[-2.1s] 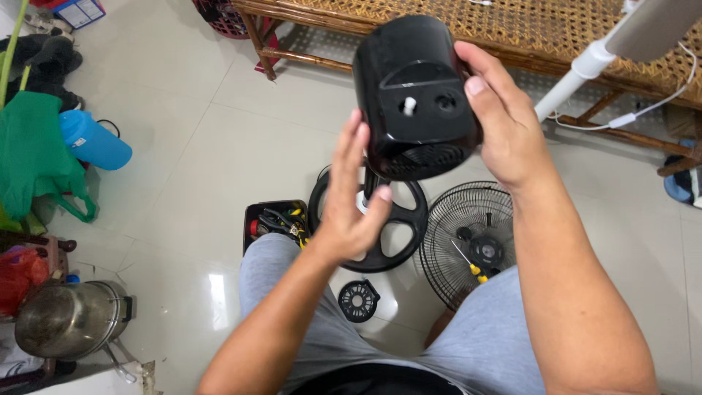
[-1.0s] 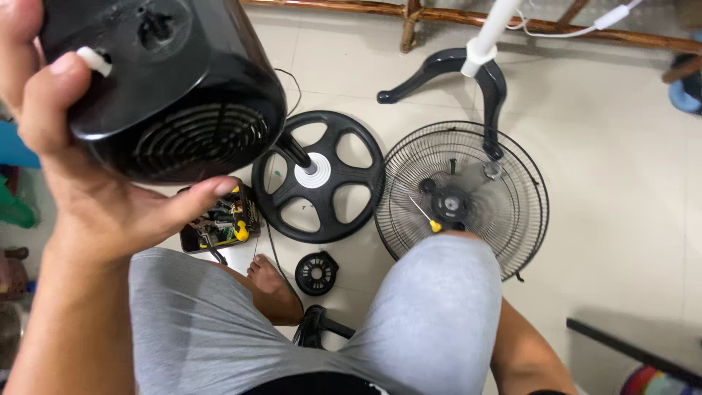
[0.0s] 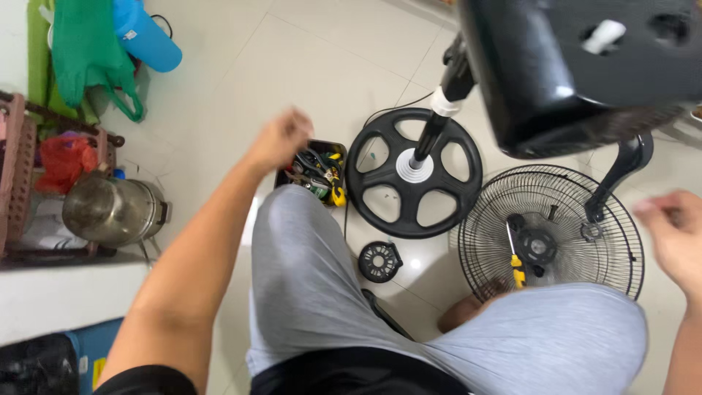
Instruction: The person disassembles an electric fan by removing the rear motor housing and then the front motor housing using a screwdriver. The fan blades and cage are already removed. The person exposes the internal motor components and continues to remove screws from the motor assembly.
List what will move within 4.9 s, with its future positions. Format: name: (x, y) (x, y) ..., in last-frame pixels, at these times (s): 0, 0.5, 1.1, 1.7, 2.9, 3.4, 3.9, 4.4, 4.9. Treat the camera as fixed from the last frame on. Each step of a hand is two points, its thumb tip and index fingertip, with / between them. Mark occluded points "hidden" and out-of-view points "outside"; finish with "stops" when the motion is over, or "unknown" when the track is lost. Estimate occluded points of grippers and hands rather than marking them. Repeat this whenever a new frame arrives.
black plastic motor housing: (581, 68) (581, 68) (581, 68) (581, 68) (585, 29) stops
large yellow and black screwdriver: (336, 191) (346, 182) (358, 171) (571, 265) (671, 248) (652, 242) outside (686, 262) (662, 259)
left hand: (312, 134)/(312, 128) (343, 201)/(346, 192) (364, 191)/(366, 180) (470, 295)/(530, 289) (511, 125)/(621, 14) (504, 121)/(623, 30) (508, 128)/(623, 31) (511, 134)/(629, 38) (512, 135)/(640, 40)
right hand: (626, 212)/(632, 215) (438, 233)/(442, 228) (432, 253)/(435, 244) (547, 296)/(552, 263) (668, 308)/(679, 251) (669, 300)/(641, 247) (657, 312)/outside (646, 308)/outside (642, 304)/(695, 288)

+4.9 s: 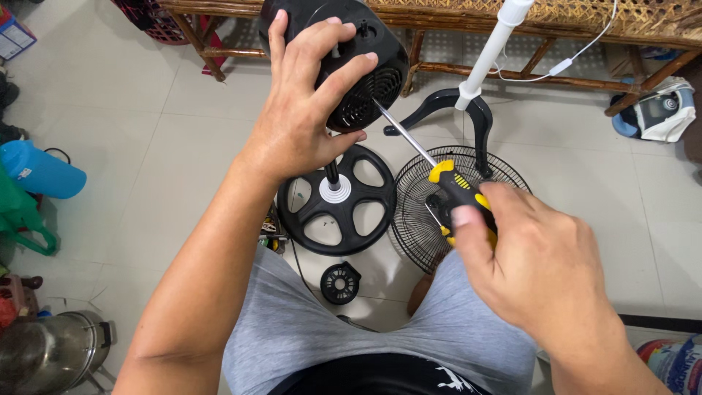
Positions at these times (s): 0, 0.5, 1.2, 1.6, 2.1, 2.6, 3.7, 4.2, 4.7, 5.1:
black plastic motor housing: (349, 64) (342, 60) (322, 68) stops
large yellow and black screwdriver: (445, 176) (451, 171) (441, 177) (432, 188) (439, 173) (447, 175) (455, 169) (452, 157) (450, 159) (445, 167)
left hand: (358, 139)/(372, 61) (359, 140)/(362, 65) (397, 134)/(411, 136) (391, 140)/(407, 137) (392, 128)/(406, 128) (396, 131)/(409, 130) (391, 124)/(396, 108) (386, 120)/(386, 104) stops
right hand: (462, 212)/(483, 188) (475, 210)/(491, 188) (453, 226)/(484, 195) (459, 251)/(487, 214) (481, 236)/(508, 196) (499, 232)/(535, 188) (482, 224)/(512, 171) (481, 216)/(495, 167) (464, 209)/(477, 166) (457, 212)/(472, 175)

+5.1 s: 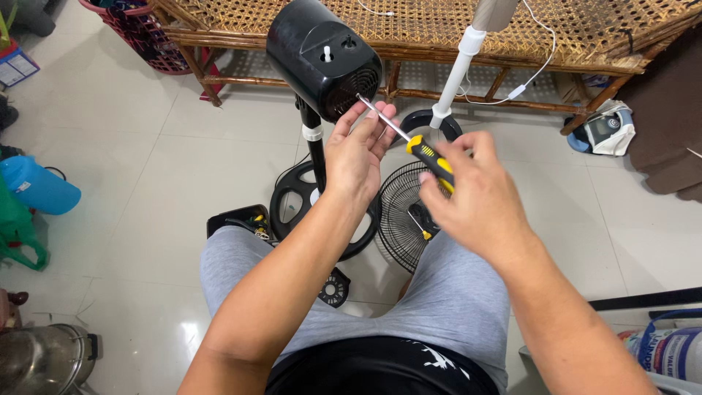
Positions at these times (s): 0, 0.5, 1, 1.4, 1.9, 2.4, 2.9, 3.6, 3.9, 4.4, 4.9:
large yellow and black screwdriver: (418, 147) (413, 154) (412, 157) (412, 156) (409, 158) (411, 159) (420, 168) (448, 193) (415, 181) (404, 164) (407, 166)
small silver screw: (359, 97) (359, 97) (359, 97) (359, 97) (359, 97) (359, 97) (359, 97) (356, 161) (321, 218) hidden hidden
left hand: (370, 113)/(367, 102) (376, 112)/(369, 101) (372, 117)/(368, 104) (370, 117)/(367, 103) (367, 116)/(366, 102) (370, 120)/(369, 105) (371, 121)/(372, 110) (353, 170)/(355, 173) (324, 221)/(319, 220) (334, 237)/(331, 237) (332, 238)/(328, 237)
right hand: (428, 177)/(438, 148) (420, 178)/(434, 155) (420, 180)/(432, 160) (416, 182)/(430, 159) (411, 183)/(423, 161) (418, 189)/(433, 164) (427, 195)/(441, 172) (447, 214)/(453, 200) (422, 192)/(418, 192) (409, 176)/(405, 174) (412, 177)/(407, 174)

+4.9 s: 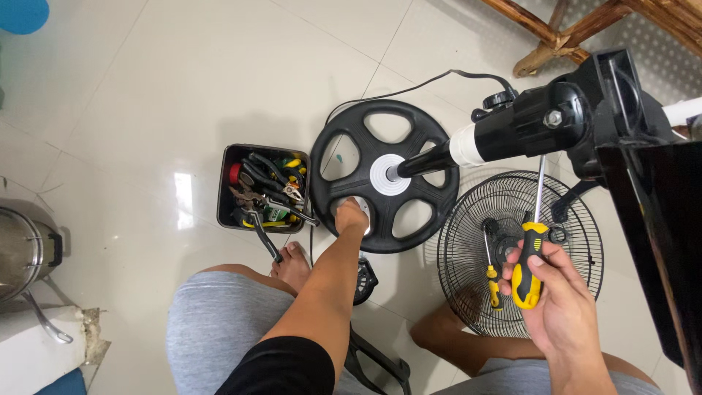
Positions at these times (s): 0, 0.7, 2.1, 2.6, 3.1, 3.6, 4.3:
black plastic motor housing: (658, 247) (658, 247) outside outside outside outside hidden
large yellow and black screwdriver: (534, 234) (542, 232) outside outside outside outside outside
left hand: (360, 211)/(355, 206) (354, 185)/(349, 179) (599, 322)/(496, 79) (586, 294)/(503, 61) (575, 307)/(491, 85) (513, 250)/(531, 137) unknown
right hand: (534, 258)/(527, 244) (535, 261)/(536, 250) outside unknown

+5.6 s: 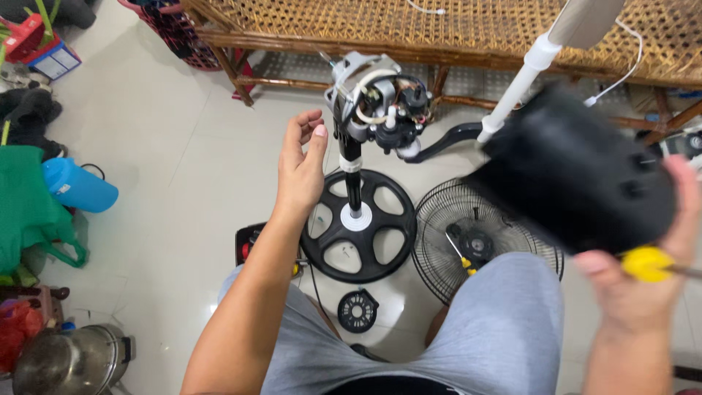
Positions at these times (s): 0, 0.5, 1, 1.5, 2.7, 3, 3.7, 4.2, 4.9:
black plastic motor housing: (576, 176) (512, 243) (491, 253) (528, 222) stops
large yellow and black screwdriver: (647, 263) (554, 259) (532, 260) (544, 184) (431, 54) (419, 76) (404, 101) (432, 113) (438, 126)
metal fan motor assembly: (375, 99) (375, 99) (372, 104) (384, 104) (382, 81) (377, 85) (362, 87) (355, 99) (317, 110)
left hand: (321, 129)/(321, 119) (334, 161)/(328, 155) (362, 148)/(333, 106) (372, 144)/(329, 99) (383, 133)/(348, 107) (379, 136)/(351, 110) (387, 123)/(352, 86) (373, 138)/(368, 117) (351, 169)/(348, 139)
right hand: (571, 259)/(659, 174) (537, 255)/(562, 248) (522, 259)/(527, 268) (516, 193)/(524, 181) (395, 104)/(424, 63) (379, 120)/(421, 68) (367, 133)/(408, 90) (387, 147)/(434, 77) (455, 152)/(448, 128)

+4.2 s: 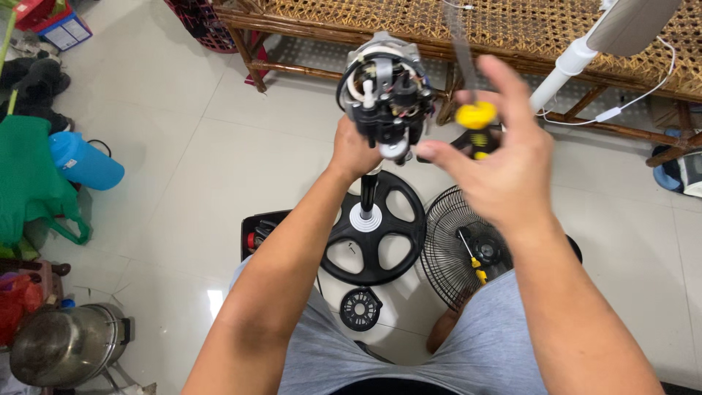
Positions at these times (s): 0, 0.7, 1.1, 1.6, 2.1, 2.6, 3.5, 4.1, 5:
large yellow and black screwdriver: (477, 117) (468, 128) (467, 130) (458, 132) (449, 141) (448, 138) (442, 144) (451, 135) (448, 129)
metal fan motor assembly: (384, 93) (329, 108) (326, 126) (326, 151) (321, 153) (326, 145) (318, 144) (319, 138) (322, 133)
left hand: (397, 135)/(393, 113) (373, 166)/(372, 134) (380, 173)/(368, 130) (389, 172)/(366, 115) (384, 174)/(367, 119) (385, 172)/(371, 115) (381, 171)/(370, 116) (379, 171)/(369, 122) (382, 171)/(374, 132)
right hand: (423, 150)/(483, 78) (484, 157)/(478, 130) (496, 132)/(491, 117) (488, 134)/(481, 116) (477, 138)/(470, 124) (474, 130)/(467, 123) (466, 132)/(462, 143) (469, 141)/(474, 124) (468, 141)/(471, 117)

